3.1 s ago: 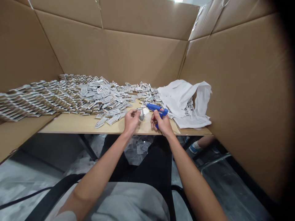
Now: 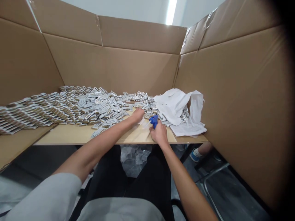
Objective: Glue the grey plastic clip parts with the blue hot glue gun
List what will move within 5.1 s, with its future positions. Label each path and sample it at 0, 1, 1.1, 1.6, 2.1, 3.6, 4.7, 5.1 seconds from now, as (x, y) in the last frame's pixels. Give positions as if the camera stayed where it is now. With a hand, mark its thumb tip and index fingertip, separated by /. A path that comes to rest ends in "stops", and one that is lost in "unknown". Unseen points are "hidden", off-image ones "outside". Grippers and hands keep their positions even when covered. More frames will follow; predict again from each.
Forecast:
grey plastic clip: hidden (141, 123) (141, 123) (145, 124) (143, 126) (140, 122) (135, 121) (135, 121)
left hand: (142, 116)/(144, 116) (144, 125)/(142, 121) (144, 125)/(142, 122) (148, 125)/(147, 123) (147, 126)/(148, 127) (147, 123)/(144, 122) (144, 122)/(138, 121) (144, 122)/(138, 121)
right hand: (152, 128)/(154, 124) (147, 125)/(148, 123) (147, 124)/(148, 123) (150, 121)/(151, 123) (148, 122)/(150, 126) (145, 121)/(148, 120) (146, 124)/(148, 130) (145, 124)/(148, 130)

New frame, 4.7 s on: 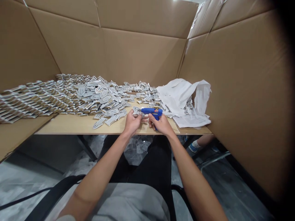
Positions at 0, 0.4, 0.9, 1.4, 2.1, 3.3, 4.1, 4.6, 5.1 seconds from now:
blue hot glue gun: (151, 111) (151, 111) (150, 112) (150, 112) (155, 109) (150, 112) (149, 112) (157, 108) (157, 108)
left hand: (146, 113)/(140, 112) (146, 113)/(140, 112) (146, 113)/(140, 112) (145, 114)/(140, 111) (139, 111)/(137, 113) (139, 110)/(136, 113) (139, 112)/(136, 114) (136, 111)/(136, 111) unknown
right hand: (148, 114)/(150, 120) (148, 114)/(150, 121) (148, 114)/(149, 121) (148, 114)/(149, 122) (152, 110)/(151, 117) (147, 115)/(148, 121) (146, 115)/(147, 121) (153, 109)/(152, 116) (152, 109)/(152, 117)

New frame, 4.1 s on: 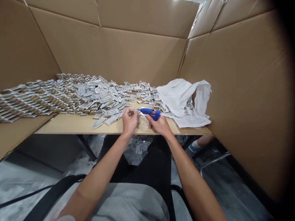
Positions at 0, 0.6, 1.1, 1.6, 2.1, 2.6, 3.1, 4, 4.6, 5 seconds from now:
blue hot glue gun: (149, 112) (157, 108) (157, 108) (162, 110) (156, 112) (155, 112) (165, 107) (159, 107) stops
right hand: (146, 115)/(147, 121) (153, 109)/(152, 115) (152, 108)/(152, 116) (154, 113)/(156, 114) (152, 119)/(154, 116) (155, 120)/(154, 116) (158, 110)/(159, 110) (152, 111)/(153, 112) (149, 115)/(152, 114) (149, 114)/(153, 114)

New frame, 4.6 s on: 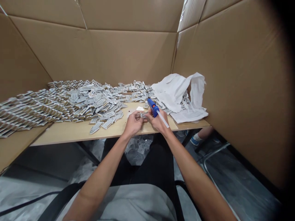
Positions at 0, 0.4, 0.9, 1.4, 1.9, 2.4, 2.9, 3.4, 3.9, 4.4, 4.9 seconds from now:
blue hot glue gun: (153, 106) (154, 106) (151, 107) (154, 105) (151, 107) (146, 110) (146, 110) (145, 111) (150, 109) (148, 111) (148, 111)
grey plastic clip: (142, 115) (143, 115) (143, 116) (143, 115) (135, 111) (134, 112) (134, 112) (133, 112) (138, 114) stops
left hand: (148, 116)/(145, 113) (150, 116)/(145, 112) (151, 118)/(147, 113) (149, 117)/(144, 113) (142, 111)/(137, 111) (142, 113)/(135, 110) (142, 113)/(135, 110) (140, 112)/(132, 111) (137, 109)/(135, 115) stops
right hand: (145, 114)/(149, 113) (146, 113)/(149, 113) (146, 113)/(149, 113) (147, 111)/(152, 110) (148, 109)/(148, 116) (144, 112)/(147, 121) (143, 112)/(145, 120) (141, 115)/(145, 116) (149, 109)/(150, 119) (146, 112)/(151, 123) (145, 112)/(148, 121)

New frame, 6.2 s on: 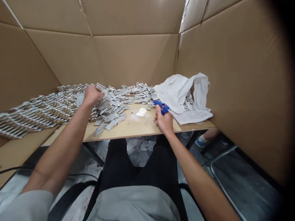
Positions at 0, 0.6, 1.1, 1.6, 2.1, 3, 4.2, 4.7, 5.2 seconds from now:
blue hot glue gun: (161, 106) (164, 106) (148, 113) (150, 111) (150, 111) (154, 107) (158, 105) (154, 107) (150, 109)
grey plastic clip: hidden hidden hidden (135, 102) (133, 113) (145, 116) (142, 115) (141, 115) (138, 115)
left hand: (104, 95)/(103, 93) (123, 95)/(123, 95) (141, 104)/(142, 103) (139, 100)/(137, 103) (136, 112)/(133, 113) (148, 116)/(148, 117) (148, 117)/(145, 112) (147, 115)/(144, 113) unknown
right hand: (157, 105)/(155, 114) (156, 108)/(158, 113) (148, 121)/(149, 116) (151, 119)/(151, 114) (148, 120)/(150, 115) (147, 114)/(151, 113) (149, 112)/(152, 111) (148, 114)/(152, 113) (149, 112)/(147, 118)

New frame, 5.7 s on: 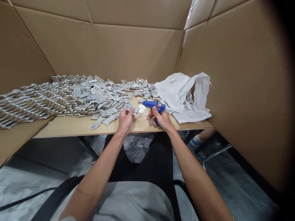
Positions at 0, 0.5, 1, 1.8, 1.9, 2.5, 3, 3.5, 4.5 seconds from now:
blue hot glue gun: (153, 106) (148, 108) (148, 108) (148, 108) (148, 109) (148, 108) (150, 108) (148, 109) (145, 111)
left hand: (136, 108)/(133, 110) (142, 111)/(138, 111) (142, 111)/(139, 111) (141, 111)/(139, 112) (141, 111)/(139, 112) (140, 110)/(134, 110) (135, 107)/(134, 110) (137, 107)/(133, 109) (137, 109)/(131, 111)
right hand: (152, 106)/(150, 115) (147, 110)/(147, 119) (146, 110)/(148, 121) (145, 112)/(147, 120) (145, 112)/(147, 120) (143, 111)/(147, 114) (149, 109)/(149, 119) (145, 111)/(148, 121) (140, 114)/(144, 121)

